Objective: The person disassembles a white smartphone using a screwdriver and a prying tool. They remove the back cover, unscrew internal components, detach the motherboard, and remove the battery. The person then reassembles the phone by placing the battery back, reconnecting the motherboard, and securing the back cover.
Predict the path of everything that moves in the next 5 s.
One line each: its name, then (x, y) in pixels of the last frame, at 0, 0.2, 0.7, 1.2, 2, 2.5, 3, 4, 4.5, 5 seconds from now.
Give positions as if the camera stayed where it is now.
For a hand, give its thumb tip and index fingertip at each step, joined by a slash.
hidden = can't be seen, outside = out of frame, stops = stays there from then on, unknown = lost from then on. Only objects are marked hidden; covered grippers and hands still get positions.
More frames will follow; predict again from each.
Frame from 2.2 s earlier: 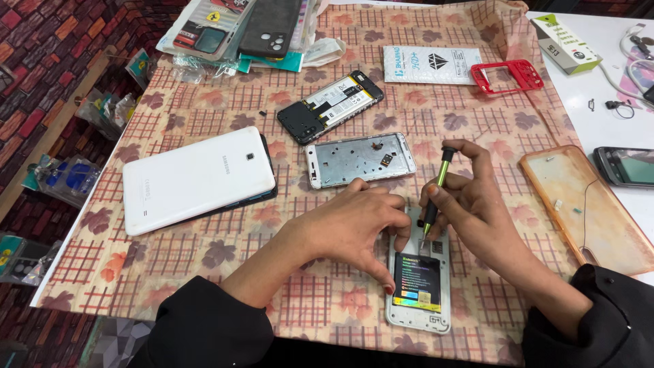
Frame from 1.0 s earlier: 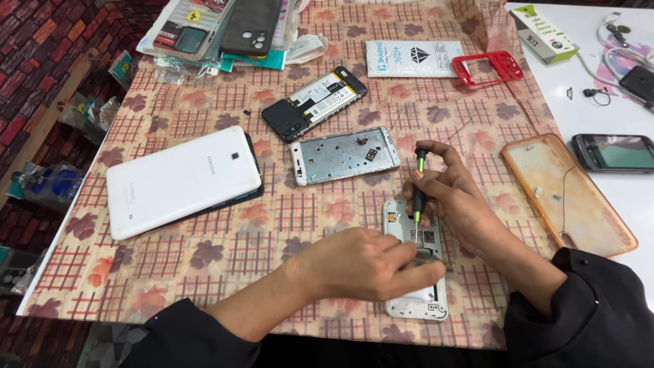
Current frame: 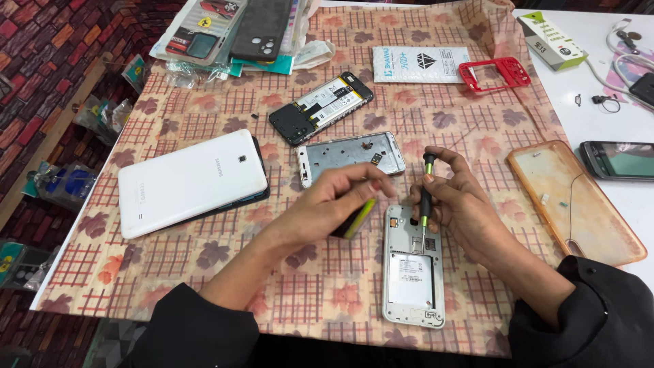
green and black screwdriver: (425, 198) (432, 197) (444, 203) (438, 210) (432, 203) (443, 192) (437, 202) (453, 186) (448, 194) (442, 194)
black battery with holographic stripe: (353, 218) (348, 219) (336, 221) (322, 223) stops
white phone rear frame: (414, 266) (414, 266) (419, 267) (417, 267) (421, 272) (417, 268) (415, 267) (422, 246) stops
black inner phone chassis with white label: (412, 271) (412, 271) (417, 272) (416, 271) (420, 277) (415, 274) (414, 272) (420, 253) stops
left hand: (387, 182)/(400, 189) (361, 193)/(350, 206) (398, 244)/(384, 201) (405, 251)/(381, 207) (407, 260)/(397, 204) (412, 225)/(408, 201) (406, 230)/(397, 209) (412, 236)/(410, 177) (414, 247)/(411, 188) (418, 246)/(407, 188)
right hand: (430, 178)/(426, 154) (432, 175)/(428, 153) (413, 236)/(422, 186) (412, 255)/(434, 226) (413, 266)/(415, 187) (415, 245)/(414, 204) (414, 232)/(421, 204) (420, 212)/(418, 187) (417, 237)/(432, 186) (418, 236)/(431, 184)

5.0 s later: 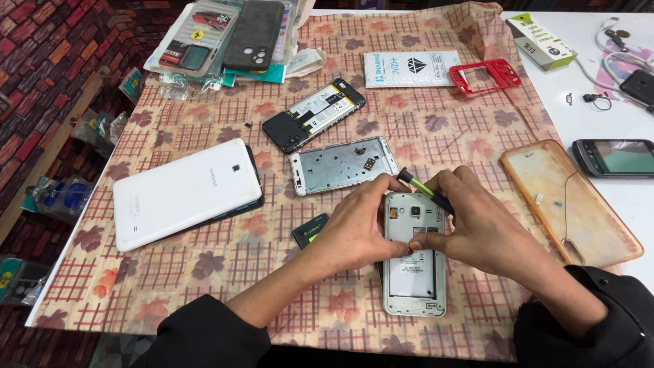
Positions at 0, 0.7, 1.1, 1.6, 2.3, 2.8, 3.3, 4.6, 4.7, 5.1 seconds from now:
green and black screwdriver: (435, 197) (429, 200) (437, 197) (438, 197) (443, 179) (487, 145) (468, 153) (450, 183) (455, 185) (466, 194)
white phone rear frame: (415, 254) (413, 253) (409, 231) (413, 232) (433, 213) (466, 174) (459, 185) (437, 164) stops
black inner phone chassis with white label: (413, 263) (410, 263) (408, 246) (410, 245) (411, 243) (414, 242) (415, 242) (427, 252) (430, 254) (443, 262)
copper-backed display panel: (383, 262) (383, 262) (383, 262) (383, 262) (383, 262) (383, 262) (383, 262) (396, 252) (396, 251) (410, 259)
teal motherboard with metal shields: hidden hidden hidden hidden (402, 214) (410, 209) (410, 209) (428, 217) (432, 220) (443, 224)
small teal L-shaped circuit board: hidden hidden hidden hidden (430, 285) (432, 288) (432, 289) (438, 301) (438, 305) (441, 307)
left hand: (412, 251)/(400, 193) (402, 251)/(389, 192) (397, 231)/(385, 171) (398, 230)/(383, 176) (389, 179)/(384, 188) (394, 213)/(397, 187) (392, 208)/(399, 187) (396, 203)/(415, 180) (390, 205)/(415, 178) (410, 227)/(432, 197)
right hand: (412, 240)/(423, 188) (408, 242)/(417, 187) (407, 240)/(418, 169) (424, 229)/(418, 168) (441, 196)/(432, 158) (472, 157)/(478, 120) (471, 176)/(469, 142) (435, 204)/(422, 197) (446, 206)/(430, 206) (455, 211)/(438, 212)

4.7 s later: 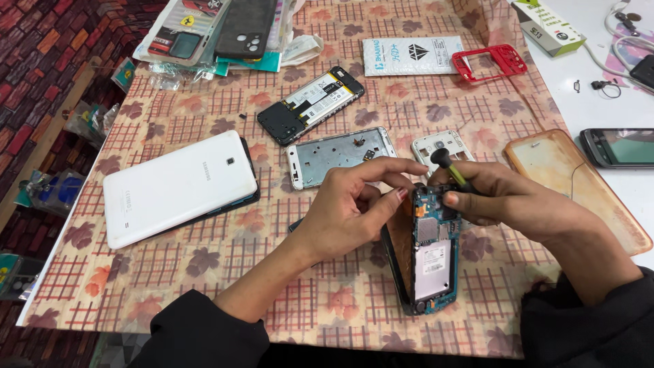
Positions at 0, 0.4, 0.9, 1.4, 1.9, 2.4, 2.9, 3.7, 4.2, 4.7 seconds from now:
green and black screwdriver: (460, 179) (471, 188) (471, 193) (463, 184) (455, 190) (458, 184) (463, 169) (480, 195) (436, 229) (433, 234)
black inner phone chassis with white label: (434, 249) (447, 258) (451, 266) (445, 259) (445, 260) (438, 250) (431, 222) (402, 164) stops
copper-backed display panel: (401, 249) (418, 259) (422, 267) (423, 261) (423, 260) (411, 254) (407, 250) (409, 258) stops
teal motherboard with metal shields: (436, 215) (447, 219) (449, 230) (439, 222) (439, 225) (435, 218) (434, 190) (405, 133) stops
small teal L-shaped circuit board: (441, 302) (445, 304) (450, 307) (455, 310) (454, 308) (452, 305) (432, 284) (397, 225) (388, 217) (390, 220)
left hand: (394, 200)/(419, 172) (414, 223)/(438, 192) (413, 253)/(442, 210) (424, 240)/(440, 198) (423, 234)/(443, 199) (410, 215)/(432, 194) (399, 187)/(400, 167) (391, 171)/(393, 172) (391, 172)/(391, 172) (397, 178)/(391, 178)
right hand: (451, 201)/(434, 200) (460, 205)/(442, 206) (466, 213)/(443, 207) (457, 205)/(446, 206) (450, 209)/(444, 209) (447, 200)/(440, 199) (446, 168)/(434, 171) (424, 199)/(433, 189) (406, 231)/(402, 207) (409, 230)/(404, 211)

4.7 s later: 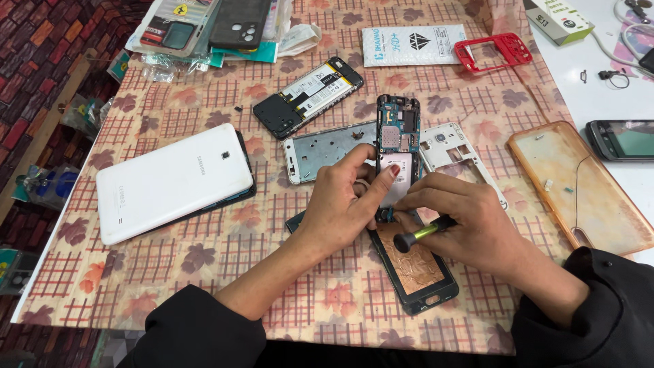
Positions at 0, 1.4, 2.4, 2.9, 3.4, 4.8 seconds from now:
green and black screwdriver: (431, 229) (476, 180) (458, 201) (551, 157) (500, 149) (479, 155)
black inner phone chassis with white label: (396, 157) (407, 166) (408, 175) (408, 175) (411, 179) (389, 170)
teal motherboard with metal shields: (399, 126) (405, 138) (410, 148) (468, 128) (470, 158) (453, 181)
small teal L-shaped circuit board: (387, 215) (442, 254) stops
left hand: (395, 171)/(388, 171) (399, 177)/(402, 163) (398, 187)/(397, 172) (398, 183)/(400, 175) (399, 189)/(401, 175) (380, 165)/(385, 143)
right hand: (407, 225)/(402, 205) (432, 172)/(440, 140) (426, 176)/(429, 144) (508, 116)/(495, 124) (490, 149)/(484, 129) (474, 162)/(468, 143)

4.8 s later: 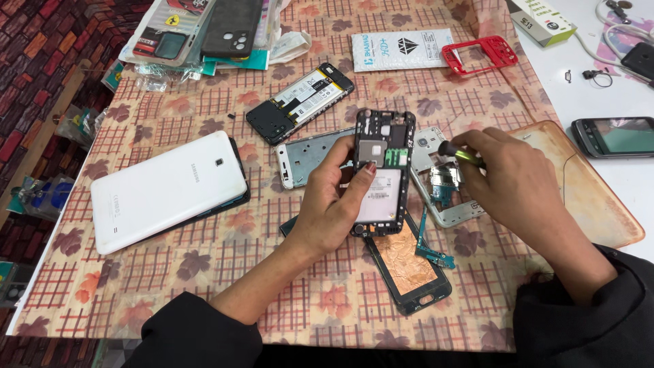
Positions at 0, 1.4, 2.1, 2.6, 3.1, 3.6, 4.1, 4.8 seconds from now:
green and black screwdriver: (469, 156) (452, 209) (459, 209) (459, 211) (485, 207) (508, 180) (458, 191) (443, 203)
black inner phone chassis with white label: (381, 173) (395, 187) (399, 184) (405, 189) (416, 182) (437, 178) (414, 229) (409, 252)
left hand: (372, 168)/(377, 147) (377, 176)/(379, 162) (377, 170)/(383, 171) (370, 168)/(378, 164) (359, 159)/(370, 158) (378, 211)/(382, 195) (357, 206)/(356, 207) (350, 224)/(362, 214)
right hand: (464, 163)/(458, 145) (421, 182)/(437, 188) (429, 176)/(444, 189) (437, 175)/(444, 187) (449, 169)/(447, 183) (472, 159)/(469, 108) (430, 200)/(405, 164) (433, 212)/(407, 191)

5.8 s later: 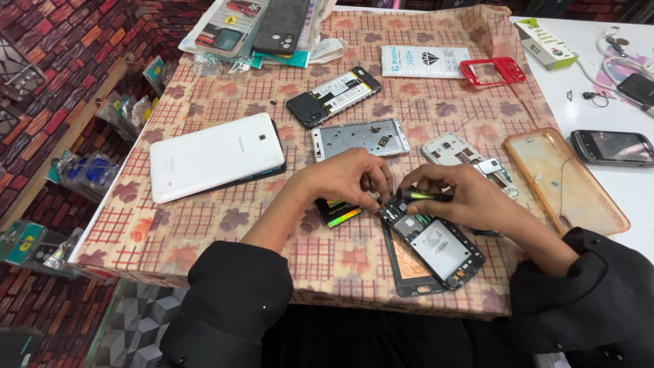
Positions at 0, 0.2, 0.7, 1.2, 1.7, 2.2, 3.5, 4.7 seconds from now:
green and black screwdriver: (429, 196) (429, 184) (431, 187) (429, 190) (437, 186) (432, 182) (435, 179) (430, 182)
black inner phone chassis with white label: (431, 239) (424, 240) (409, 246) (411, 247) (441, 244) (423, 242) (427, 239) (420, 238)
left hand: (371, 213)/(383, 203) (367, 205)/(376, 197) (368, 202)/(377, 196) (369, 207)/(378, 194) (371, 210)/(385, 194) (376, 210)/(381, 199) (381, 213)/(381, 200) (381, 214)/(395, 187)
right hand: (411, 212)/(404, 188) (413, 199)/(408, 190) (414, 204)/(411, 201) (413, 207)/(405, 189) (429, 199)/(424, 193) (428, 198)/(418, 194) (428, 193)/(417, 184) (423, 194)/(419, 183)

